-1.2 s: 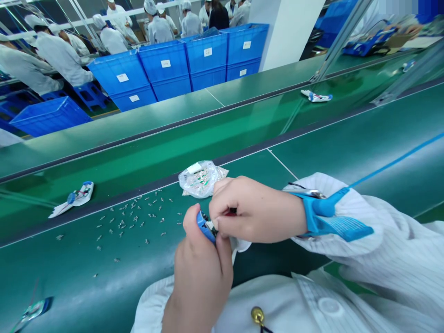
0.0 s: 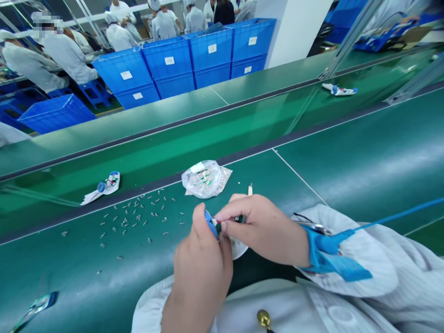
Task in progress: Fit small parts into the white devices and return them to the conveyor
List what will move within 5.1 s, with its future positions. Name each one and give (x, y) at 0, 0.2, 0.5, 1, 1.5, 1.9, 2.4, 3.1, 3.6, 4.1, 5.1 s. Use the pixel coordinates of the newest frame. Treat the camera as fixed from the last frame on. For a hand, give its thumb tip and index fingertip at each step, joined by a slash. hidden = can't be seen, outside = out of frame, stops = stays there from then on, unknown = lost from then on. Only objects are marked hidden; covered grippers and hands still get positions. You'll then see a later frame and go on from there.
white and blue device with circuit board: (229, 236) (234, 198) (246, 126) (262, 118) stops
white and blue device with circuit board: (103, 189) (103, 189) (103, 189) (124, 182) (126, 164) hidden hidden hidden hidden hidden hidden
left hand: (214, 230)/(202, 205) (214, 228)/(199, 199) (170, 206)/(170, 202) (121, 191)/(118, 187) (127, 176)/(121, 173) (190, 207)/(189, 193) (219, 222)/(207, 197) (250, 225)/(235, 203) (230, 213)/(218, 196) (224, 205)/(221, 197) (223, 210)/(220, 199)
right hand: (226, 222)/(219, 237) (236, 172)/(229, 176) (262, 117)/(259, 120) (274, 163)/(269, 164) (263, 170)/(259, 174) (242, 152)/(209, 172) (283, 228)/(246, 195) (268, 267)/(253, 206) (263, 190)/(239, 182) (240, 203)/(226, 194) (239, 197)/(239, 205)

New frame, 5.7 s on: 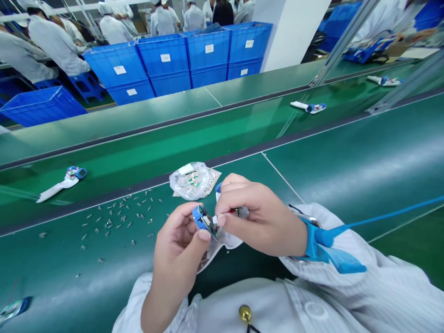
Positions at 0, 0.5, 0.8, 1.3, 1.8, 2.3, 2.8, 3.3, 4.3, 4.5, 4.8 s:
white and blue device with circuit board: (218, 233) (217, 247) (217, 252) (214, 249) (205, 241) (203, 233) (200, 232) (223, 155) (240, 156) (232, 118) (298, 111)
left hand: (208, 224)/(204, 208) (210, 236)/(206, 213) (208, 238)/(204, 213) (209, 234)/(204, 211) (214, 237)/(191, 200) (205, 232)/(196, 207) (202, 231)/(192, 206) (182, 223)/(178, 206) (175, 220)/(172, 213) (174, 217)/(175, 209) (163, 178)/(158, 175)
right hand: (217, 213)/(229, 230) (223, 216)/(233, 239) (223, 222)/(235, 243) (217, 218)/(237, 242) (216, 224)/(222, 248) (215, 232)/(216, 250) (215, 234)/(212, 247) (239, 146)/(239, 153) (243, 134)/(248, 149) (238, 116)/(238, 120) (241, 145)/(244, 148)

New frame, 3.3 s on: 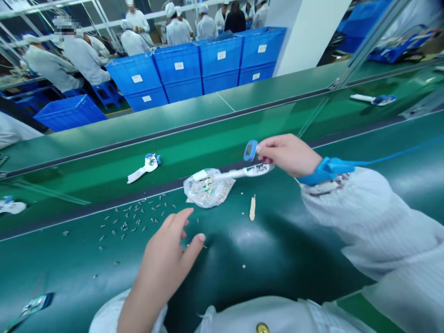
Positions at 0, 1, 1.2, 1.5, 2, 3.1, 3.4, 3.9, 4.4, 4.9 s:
white and blue device with circuit board: (248, 167) (270, 170) (254, 127) (333, 121) stops
white and blue device with circuit board: (146, 166) (146, 166) (146, 166) (146, 166) (183, 148) hidden hidden hidden hidden hidden
left hand: (197, 232)/(193, 212) (189, 228)/(185, 219) (188, 224)/(188, 215) (176, 183)/(171, 179) (178, 165)/(172, 163) (250, 243)/(268, 251) (229, 261)/(219, 229) (249, 264)/(222, 250) (215, 221)/(212, 222) (199, 210)/(208, 219)
right hand: (256, 153)/(257, 161) (264, 143)/(268, 157) (255, 122)/(254, 126) (257, 151)/(259, 154) (267, 184)/(267, 193) (259, 186)/(241, 198) (255, 210)/(235, 212) (232, 247)/(237, 260) (220, 198)/(221, 207) (226, 237)/(213, 242)

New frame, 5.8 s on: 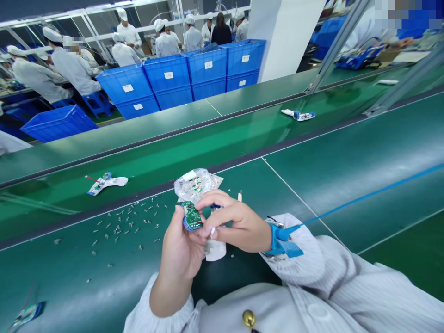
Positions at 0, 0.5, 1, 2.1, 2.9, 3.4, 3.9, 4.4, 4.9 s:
white and blue device with circuit board: (207, 231) (216, 240) (220, 252) (217, 245) (219, 239) (234, 145) (244, 124) stops
white and blue device with circuit board: (107, 182) (107, 182) (107, 182) (107, 182) (107, 182) (107, 182) (174, 159) (187, 159) (219, 192)
left hand: (186, 202)/(199, 210) (204, 221)/(202, 216) (201, 236)/(205, 213) (205, 233)/(195, 211) (208, 235)/(201, 211) (180, 211)/(184, 201) (168, 169)/(162, 167) (177, 170)/(164, 169) (182, 208)/(177, 200)
right hand: (206, 231)/(205, 237) (209, 220)/(221, 239) (218, 229)/(240, 247) (217, 232)/(205, 241) (220, 235)/(212, 244) (245, 134)/(242, 139) (243, 168)/(241, 172) (222, 175)/(220, 161) (234, 197)/(231, 198)

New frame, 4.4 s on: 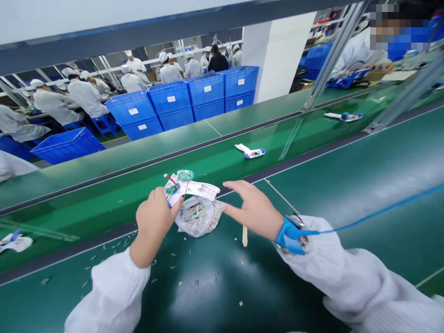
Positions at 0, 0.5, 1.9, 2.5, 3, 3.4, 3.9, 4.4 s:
white and blue device with circuit board: (187, 189) (219, 238) outside (220, 279) (214, 284) (213, 270) (207, 266) (217, 282)
left hand: (178, 197)/(165, 195) (182, 250)/(177, 238) (213, 332)/(228, 287) (208, 266)/(202, 246) (219, 273)/(204, 246) (203, 264)/(194, 242) (198, 254)/(189, 235) (199, 265)/(191, 236)
right hand: (225, 205)/(222, 188) (239, 232)/(235, 232) outside (237, 238)/(234, 237) (215, 265)/(222, 280) (214, 222)/(203, 212) (211, 241)/(208, 248) (214, 261)/(225, 281)

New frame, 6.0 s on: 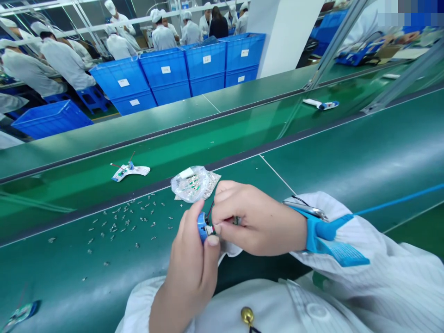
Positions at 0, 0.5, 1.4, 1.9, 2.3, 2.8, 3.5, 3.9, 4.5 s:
white and blue device with circuit board: (216, 237) (216, 239) (203, 226) (220, 200) (226, 125) stops
white and blue device with circuit board: (130, 171) (130, 171) (130, 171) (130, 171) (130, 171) (173, 197) (225, 228) (237, 236) (239, 253)
left hand: (208, 233)/(203, 201) (214, 238)/(206, 212) (201, 226)/(194, 206) (211, 229)/(197, 199) (214, 244)/(217, 225) (186, 226)/(189, 219) (212, 233)/(202, 200) (222, 262)/(208, 207) (186, 261)/(197, 225)
right hand: (219, 223)/(233, 239) (223, 226)/(239, 243) (214, 224)/(204, 236) (221, 178)/(220, 184) (202, 138)/(204, 135) unknown

